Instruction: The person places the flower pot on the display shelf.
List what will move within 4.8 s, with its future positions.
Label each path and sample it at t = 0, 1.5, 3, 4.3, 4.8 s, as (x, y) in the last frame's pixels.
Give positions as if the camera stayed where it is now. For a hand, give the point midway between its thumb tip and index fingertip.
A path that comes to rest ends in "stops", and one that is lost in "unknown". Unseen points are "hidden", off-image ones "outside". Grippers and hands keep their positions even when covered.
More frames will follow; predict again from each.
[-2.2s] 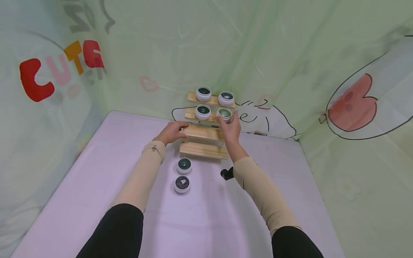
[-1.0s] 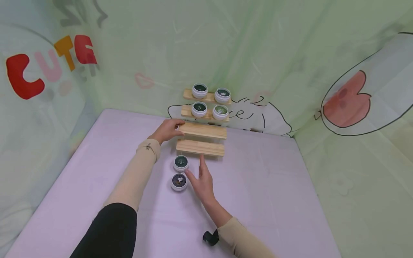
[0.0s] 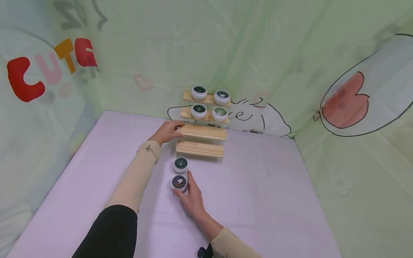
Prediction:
white round pot with dark purple patterned top: (179, 183) (185, 171) (199, 134) (197, 127) (197, 128)
right hand: (191, 179) (196, 168) (208, 131) (208, 124) (208, 125)

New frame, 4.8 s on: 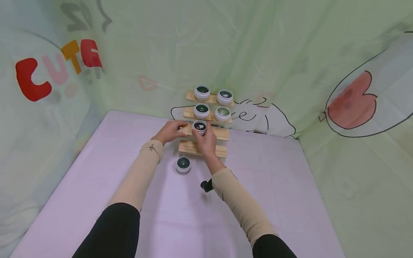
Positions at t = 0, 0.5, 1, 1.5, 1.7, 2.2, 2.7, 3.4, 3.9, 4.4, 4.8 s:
white round pot with dark green top: (183, 164) (183, 164) (183, 164) (183, 164) (183, 164) (183, 164) (183, 165) (183, 165) (183, 165) (192, 159) (203, 150)
right hand: (211, 125) (209, 129) (214, 140) (208, 149) (204, 154) (198, 162) (197, 164) (194, 162) (194, 162) (203, 158) (213, 149)

